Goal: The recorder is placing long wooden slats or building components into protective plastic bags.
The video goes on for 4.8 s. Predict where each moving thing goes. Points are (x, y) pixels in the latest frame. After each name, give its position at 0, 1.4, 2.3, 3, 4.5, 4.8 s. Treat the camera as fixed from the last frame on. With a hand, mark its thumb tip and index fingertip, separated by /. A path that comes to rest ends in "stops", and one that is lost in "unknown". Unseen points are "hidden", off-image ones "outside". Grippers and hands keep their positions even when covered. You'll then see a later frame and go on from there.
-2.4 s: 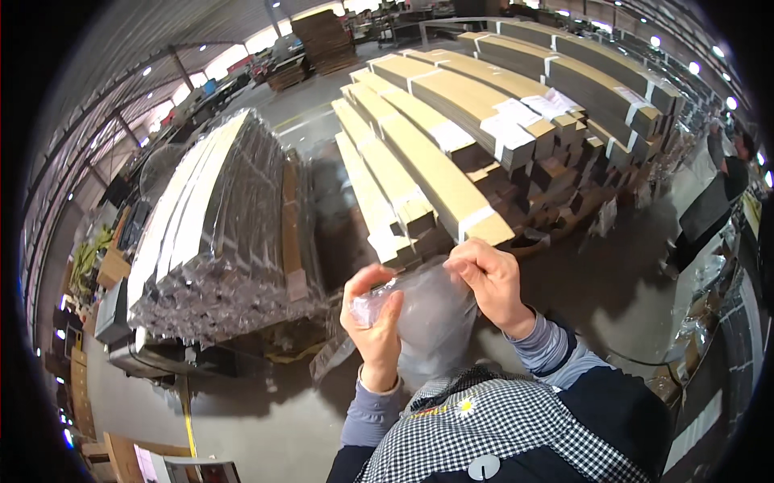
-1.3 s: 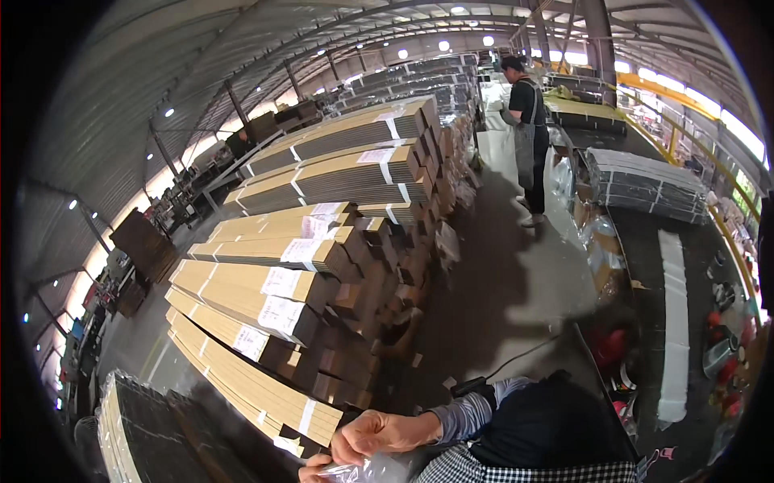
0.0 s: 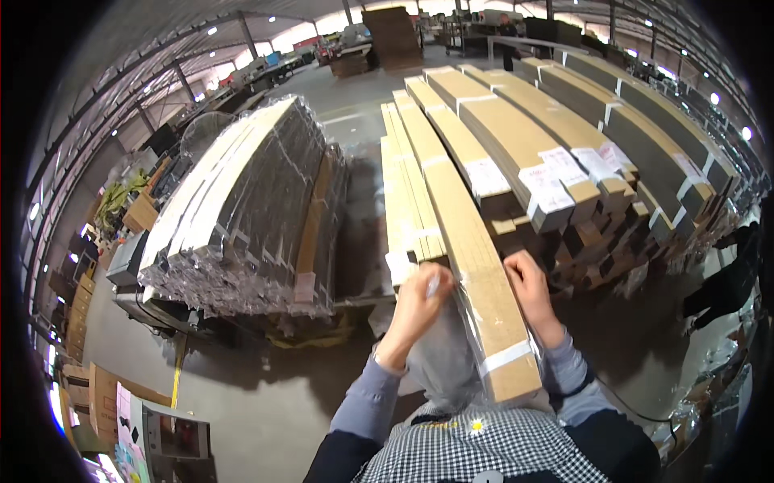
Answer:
strapped bundle of long tan slats: (466, 235) (412, 352) (221, 319) (328, 224) (310, 217) (310, 217)
bunch of clear plastic bags: (438, 356) (383, 406) (339, 413) (286, 361) (414, 380) (459, 372)
long clear plastic bag: (481, 338) (410, 349) (200, 312) (327, 228) (310, 217) (310, 217)
long clear plastic bag: hidden hidden hidden hidden (420, 355) (468, 349)
left hand: (450, 280)/(449, 283) (400, 368)/(399, 364) (325, 389)/(316, 373) (262, 351)/(260, 343) (380, 335)/(354, 300) (448, 333)/(444, 324)
right hand: (514, 260)/(510, 267) (426, 329)/(428, 314) (365, 411)/(354, 337) (323, 209)/(328, 205) (453, 337)/(456, 333) (495, 318)/(499, 312)

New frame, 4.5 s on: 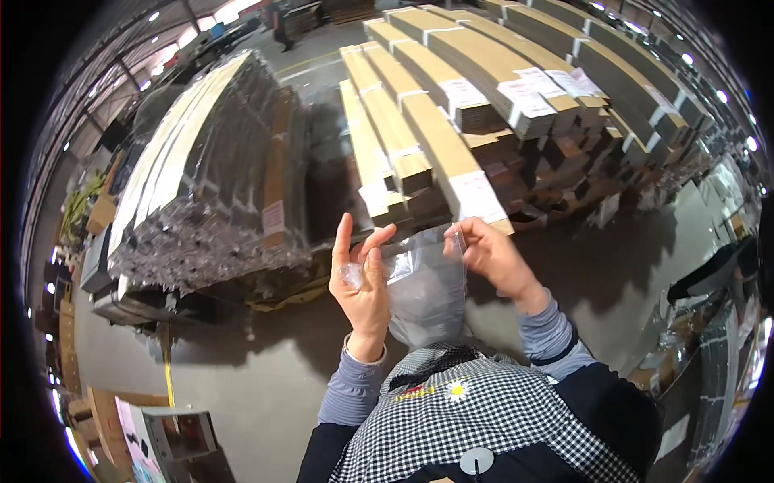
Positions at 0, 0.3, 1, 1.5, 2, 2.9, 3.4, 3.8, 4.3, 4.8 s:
strapped bundle of long tan slats: (435, 139) (435, 139) (435, 139) (439, 132) (445, 159) (420, 281) (404, 281) (334, 179) (324, 169) (281, 163)
bunch of clear plastic bags: (423, 296) (469, 279) (460, 300) (446, 272) (404, 272) (406, 324) (382, 345) (278, 339) (310, 316) (302, 287)
long clear plastic bag: (426, 266) (473, 255) (482, 276) (467, 253) (470, 286) (421, 284) (404, 272) (324, 164) (325, 175) (281, 167)
left hand: (380, 247)/(347, 215) (451, 239)/(445, 231) (457, 273)/(465, 270) (441, 205)/(440, 206) (445, 221)/(449, 240) (401, 300)/(395, 272) (355, 304)/(360, 314) (231, 303)/(216, 279) (298, 296)/(303, 284) (296, 272)/(294, 254)
right hand: (457, 243)/(458, 241) (498, 218)/(501, 212) (514, 263)/(517, 263) (496, 189)/(496, 191) (489, 210)/(489, 228) (434, 265)/(435, 262) (418, 323)/(419, 281) (376, 316)/(372, 276) (304, 129)/(303, 135) (289, 141)/(287, 148)

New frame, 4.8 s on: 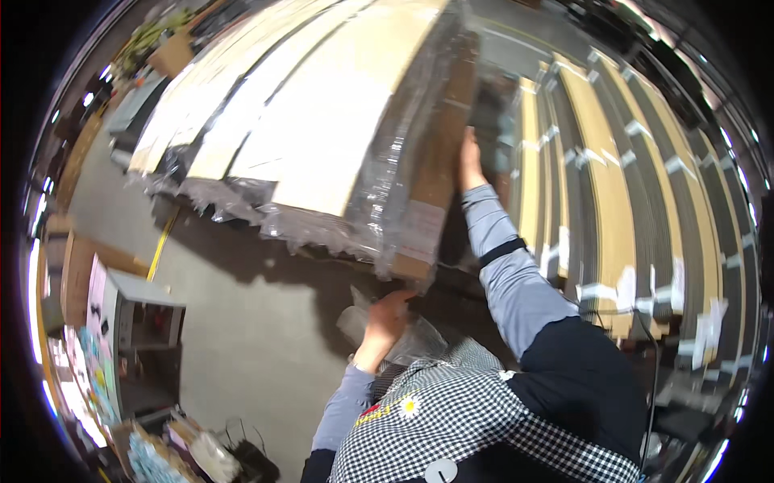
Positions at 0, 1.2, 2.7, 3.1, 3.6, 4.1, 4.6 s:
strapped bundle of long tan slats: (441, 157) (421, 133) stops
strapped bundle of long tan slats: (613, 247) (613, 247) (593, 307) (587, 283) (565, 256) (501, 389) (505, 397)
bunch of clear plastic bags: (405, 338) (500, 459) (522, 404) (498, 382) (467, 367) (459, 407) (465, 448)
long clear plastic bag: (439, 163) (421, 133) stops
long clear plastic bag: hidden (518, 474) (557, 414) (536, 410) (513, 393) (504, 398) (509, 401)
left hand: (402, 313)/(410, 291) (509, 431)/(516, 411) (553, 357)/(549, 356) (539, 353)/(530, 367) (499, 365)/(505, 344) (472, 387)/(485, 365) (492, 415)/(488, 420)
right hand: (460, 131)/(446, 131) (542, 442)/(541, 430) (592, 360)/(592, 357) (568, 354)/(561, 361) (529, 351)/(528, 349) (518, 366)/(519, 366) (484, 402)/(508, 372)

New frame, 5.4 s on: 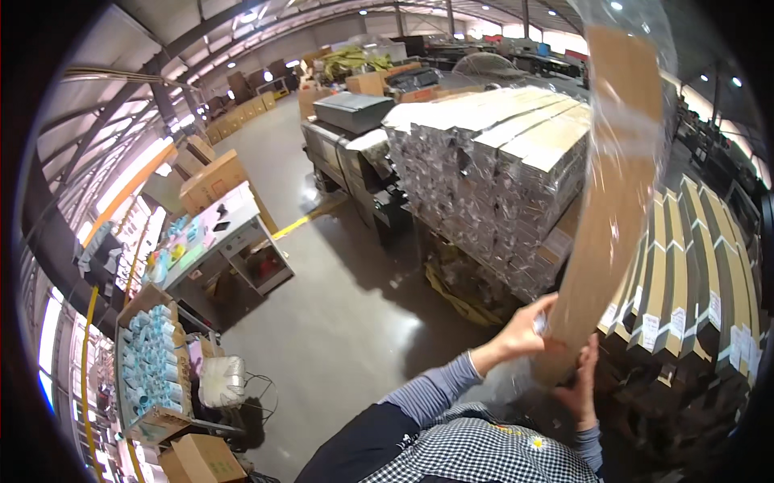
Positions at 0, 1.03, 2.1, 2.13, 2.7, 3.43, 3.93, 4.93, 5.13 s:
strapped bundle of long tan slats: (608, 205) (572, 199) stops
strapped bundle of long tan slats: (666, 282) (666, 282) (675, 296) (675, 296) (671, 320) (671, 320) (675, 308) (672, 298) (657, 355)
bunch of clear plastic bags: (505, 380) (519, 320) (559, 348) (558, 348) (592, 412) (585, 420) (590, 397) (544, 414) (557, 402)
long clear plastic bag: (611, 187) (572, 199) stops
long clear plastic bag: hidden hidden hidden hidden (639, 392) (627, 418) (636, 395) (589, 404) (602, 396)
left hand: (563, 350)/(566, 302) (525, 284)/(530, 274) (558, 287)/(567, 269) (560, 289)/(568, 272) (608, 390)/(607, 382) (599, 413)/(603, 414) (625, 363)/(622, 362) (571, 394)/(582, 374) (581, 385)/(593, 361)
right hand: (558, 378)/(590, 332) (588, 198)/(582, 198) (657, 346)/(667, 335) (655, 355)/(665, 346) (651, 394)/(646, 399) (618, 436)/(619, 438) (648, 385)/(648, 385) (597, 396)/(594, 393) (609, 391)/(607, 385)

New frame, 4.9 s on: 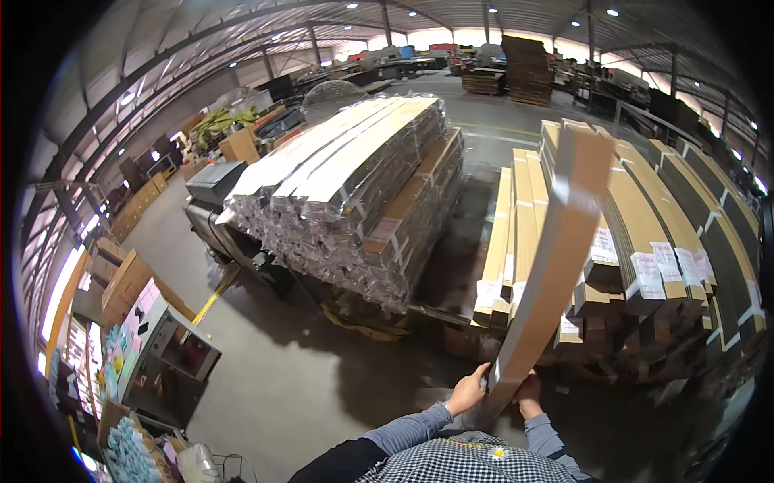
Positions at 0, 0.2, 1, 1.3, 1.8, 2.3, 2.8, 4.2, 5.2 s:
strapped bundle of long tan slats: (556, 254) (547, 325) (455, 387) (437, 321) (440, 211) (411, 179) stops
strapped bundle of long tan slats: (531, 243) (531, 243) (531, 243) (531, 243) (531, 243) (531, 243) (540, 238) (502, 299) (518, 285)
bunch of clear plastic bags: (460, 413) (454, 402) (421, 414) (327, 389) (352, 347) (359, 329) (362, 343) (426, 414) (466, 388)
long clear plastic bag: (496, 392) (489, 388) (452, 387) (428, 315) (437, 211) (411, 179) stops
long clear plastic bag: hidden hidden hidden hidden hidden hidden hidden (447, 409) (492, 392)
left hand: (481, 385)/(485, 363) (476, 378)/(479, 352) (446, 393)/(444, 387) (305, 306)/(322, 323) (353, 300)/(359, 292) (360, 296)/(366, 290) (351, 310)/(354, 295) (424, 375)/(424, 386) (497, 333)/(494, 346)
right hand: (519, 376)/(515, 373) (518, 371)/(515, 365) (485, 377)/(498, 364) (428, 416)/(435, 391) (447, 253)/(449, 249) (439, 171)/(436, 180) (506, 278)/(525, 264) (482, 405)/(479, 413) (533, 338)/(528, 348)

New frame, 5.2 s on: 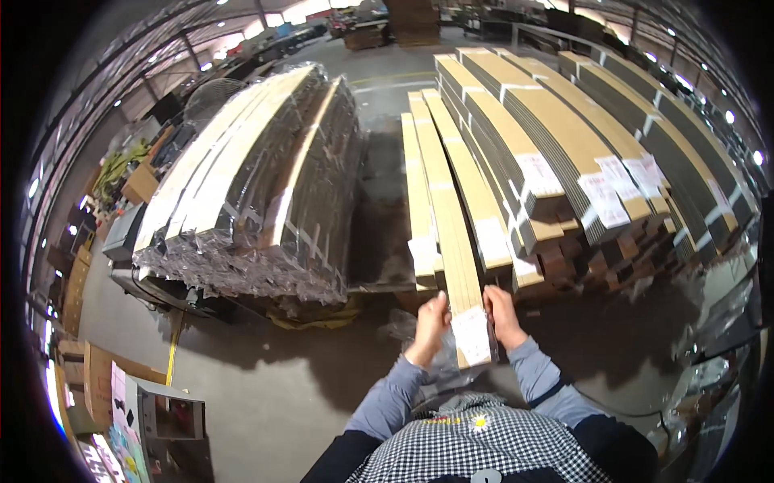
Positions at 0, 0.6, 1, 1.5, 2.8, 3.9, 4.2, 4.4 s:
strapped bundle of long tan slats: (453, 235) (469, 237) (438, 318) (378, 377) (360, 213) stops
bunch of clear plastic bags: (438, 362) (432, 366) (408, 376) (304, 460) (318, 334) (414, 394) (433, 388) (440, 397)
long clear plastic bag: (466, 350) (459, 333) (440, 319) (352, 374) (360, 213) stops
left hand: (448, 295)/(450, 309) (441, 324)/(435, 300) (420, 335)/(422, 326) (232, 399)/(253, 408) (292, 321)/(287, 304) (398, 351)/(395, 335) (418, 347)/(421, 352) (422, 358)/(429, 369)
right hand: (489, 289)/(487, 300) (474, 303)/(469, 300) (454, 302)/(453, 297) (413, 389)/(414, 355) (396, 230)/(409, 205) (431, 361)/(432, 353) (460, 338)/(459, 337) (483, 363)/(478, 375)

